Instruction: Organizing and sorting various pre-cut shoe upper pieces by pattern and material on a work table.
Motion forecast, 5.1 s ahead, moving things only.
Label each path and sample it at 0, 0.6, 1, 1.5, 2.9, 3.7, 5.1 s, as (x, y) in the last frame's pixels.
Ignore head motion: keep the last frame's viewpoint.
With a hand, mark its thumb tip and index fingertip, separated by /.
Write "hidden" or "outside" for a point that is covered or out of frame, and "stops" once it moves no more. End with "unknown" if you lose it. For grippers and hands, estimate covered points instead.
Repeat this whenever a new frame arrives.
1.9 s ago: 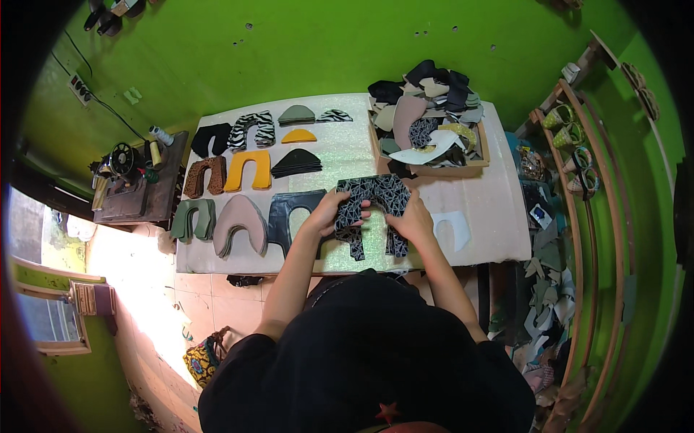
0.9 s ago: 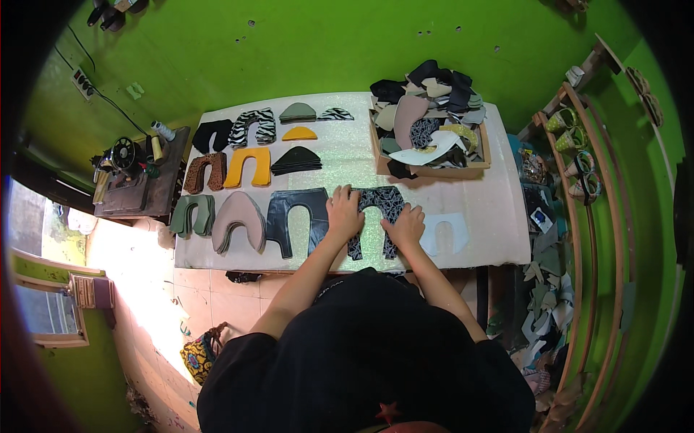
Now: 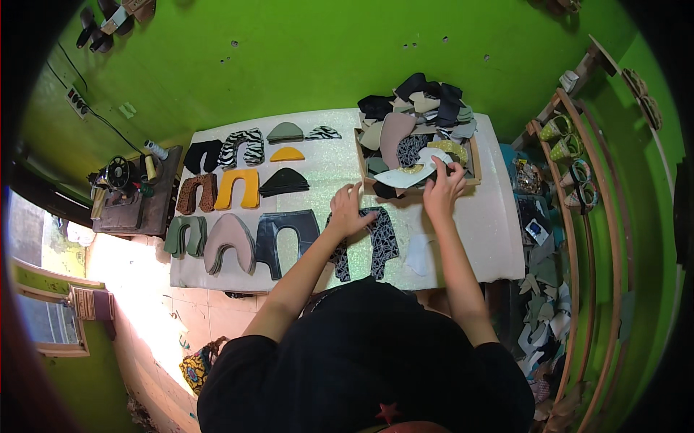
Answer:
black geometric-patterned shoe upper: (411, 148) (412, 140) (373, 121) (348, 156) (355, 165) (324, 170) (334, 177)
gold glitter shoe upper with white backing: (414, 172) (412, 172) (412, 172) (415, 170) hidden (417, 157) (417, 157)
left hand: (371, 215)/(362, 185) (398, 134)/(399, 128) (357, 125)/(363, 130) (350, 157)/(354, 151) (343, 155)/(366, 153) (310, 169)/(328, 164) (285, 204)/(310, 154)
right hand: (432, 182)/(434, 160) (432, 125)/(440, 111) (414, 148)/(421, 135) (427, 139)/(428, 138) (396, 146)/(394, 132) (376, 169)/(378, 156) (377, 173)/(347, 176)

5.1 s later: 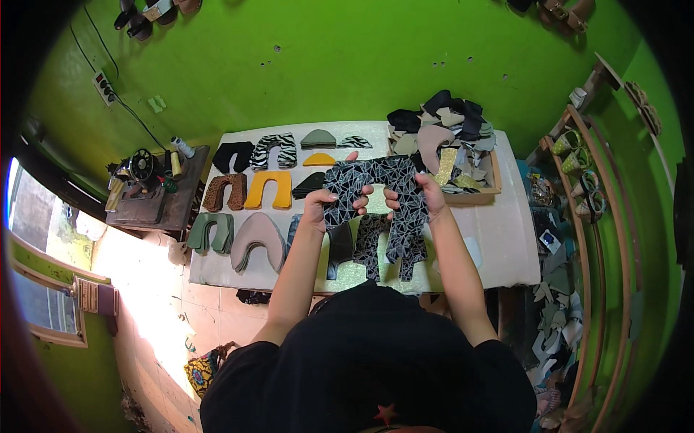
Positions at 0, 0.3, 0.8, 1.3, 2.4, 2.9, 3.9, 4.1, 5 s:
black geometric-patterned shoe upper: (377, 176) (385, 183) (384, 184) (386, 185) (390, 223) (390, 225) (390, 234) stops
left hand: (334, 196)/(356, 154) (355, 188)/(363, 172) (349, 225)/(362, 160) (362, 240)/(362, 161) (368, 237)/(361, 224) (364, 239)/(356, 216) (387, 224)/(385, 204) (409, 203)/(411, 192) (423, 177)/(424, 174)
right hand: (417, 174)/(389, 176) (416, 192)/(397, 192) (415, 203)/(401, 194) (419, 208)/(404, 201) (418, 233)/(425, 220) (416, 238)/(420, 226) (441, 206)/(448, 193) (471, 184)/(477, 173) (469, 184)/(469, 181)

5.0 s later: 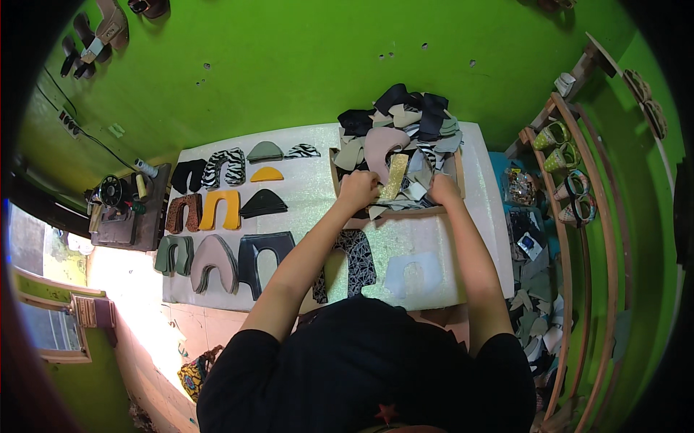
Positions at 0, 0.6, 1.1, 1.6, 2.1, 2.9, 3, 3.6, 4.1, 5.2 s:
gold glitter shoe upper with white backing: (396, 175) (393, 178) (375, 170) (354, 203) (318, 219) (299, 239) (300, 246) (339, 242) (356, 242) (343, 245)
gold glitter shoe upper with white backing: (429, 193) (457, 148) (433, 164) (410, 193) (380, 198) (310, 240) (316, 242) (345, 241) (361, 242) (346, 247)
left hand: (375, 187)/(376, 183) (385, 170)/(382, 169) (375, 141)/(376, 130) (340, 163)/(356, 169) (303, 184)/(318, 190) (305, 214)/(322, 223) (307, 216)/(325, 224) (338, 228)/(352, 227) unknown
right hand: (431, 190)/(433, 185) (458, 152)/(459, 151) (471, 153)/(441, 142) (417, 171)/(424, 158) (400, 195)/(400, 179) (320, 234)/(327, 232) (330, 231)/(337, 231) (344, 231)/(345, 221) (374, 217)/(376, 212) (343, 254)/(349, 227)

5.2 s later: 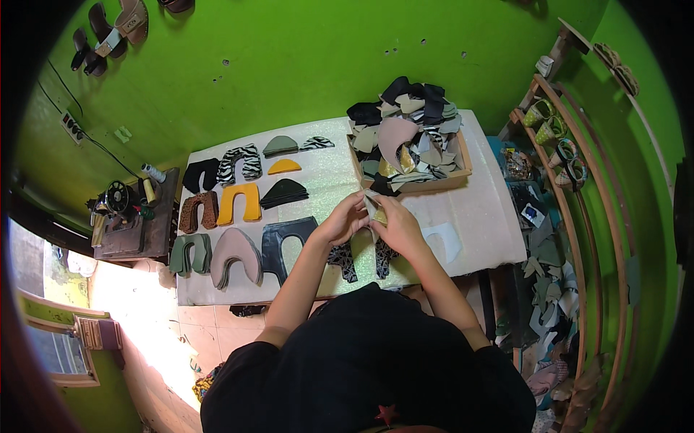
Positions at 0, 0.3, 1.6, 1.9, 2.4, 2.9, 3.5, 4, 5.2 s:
gold glitter shoe upper with white backing: (374, 214) (378, 222) (416, 207) (419, 217) (418, 214) (422, 206) stops
gold glitter shoe upper with white backing: (376, 215) (380, 223) (420, 205) (421, 215) (420, 213) stops
left hand: (362, 193)/(378, 193) (359, 202)/(376, 199) (398, 227)/(399, 216) (399, 225)/(413, 218) (410, 218)/(403, 210) (406, 215)/(406, 201) (417, 258)/(409, 243) (422, 259)/(409, 243) (426, 259)/(421, 252)
right hand: (373, 223)/(377, 197) (373, 233)/(373, 210) (439, 206)/(436, 191) (432, 227)/(439, 199) (434, 220)/(445, 200) (433, 212)/(444, 195) (444, 242)/(459, 226) (450, 246)/(450, 242) (446, 247)/(442, 242)

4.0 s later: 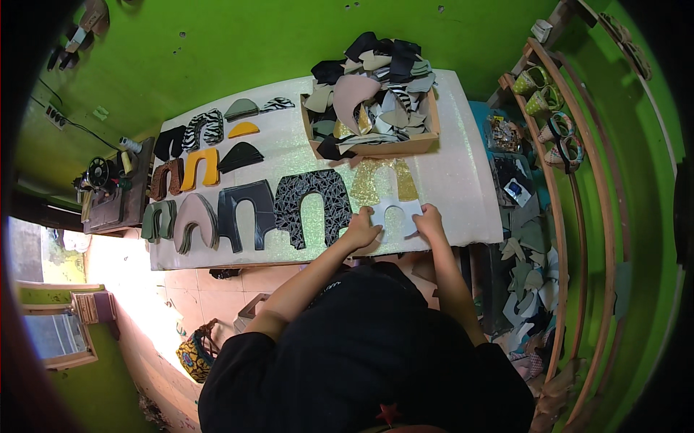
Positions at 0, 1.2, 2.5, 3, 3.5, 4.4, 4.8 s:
left hand: (381, 228)/(369, 210) (383, 229)/(379, 221) (357, 203)/(359, 195) (360, 187)/(356, 177) (365, 183)/(357, 171) (373, 163)/(364, 165) (360, 147)/(349, 143)
right hand: (416, 216)/(418, 212) (408, 218)/(406, 211) (397, 209)/(403, 202) (398, 200)/(417, 189) (402, 194)/(414, 187) (409, 175)/(420, 163) (369, 139)/(366, 127)

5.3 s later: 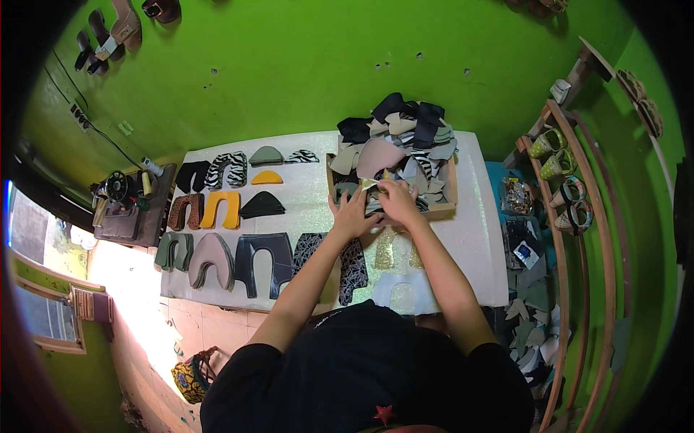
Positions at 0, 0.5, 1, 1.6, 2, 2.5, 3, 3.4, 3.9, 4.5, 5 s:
black geometric-patterned shoe upper: hidden (408, 191) (410, 179) (414, 175) (414, 172) (397, 161) (368, 133) (361, 126) (380, 142) (361, 143) (317, 150)
gold glitter shoe upper with white backing: hidden hidden hidden hidden hidden (387, 147) (384, 160) (379, 152) (396, 167) (401, 178) (437, 177)
left hand: (380, 217)/(364, 190) (357, 183)/(343, 168) (363, 171)/(362, 173) (376, 175)/(372, 172) (377, 167)/(372, 165) (372, 148)/(369, 147) (363, 127)/(357, 127) (360, 125)/(355, 124) (371, 143)/(370, 139) (343, 142)/(338, 138) (308, 153)/(303, 150)
right hand: (382, 196)/(380, 187) (421, 171)/(427, 159) (413, 184)/(419, 178) (416, 189)/(420, 186) (420, 183)/(425, 181) (427, 182)/(433, 178) (436, 178)/(439, 175) (435, 181)/(439, 178) (396, 169)/(407, 160) (429, 178)/(439, 167) (465, 168)/(468, 163)

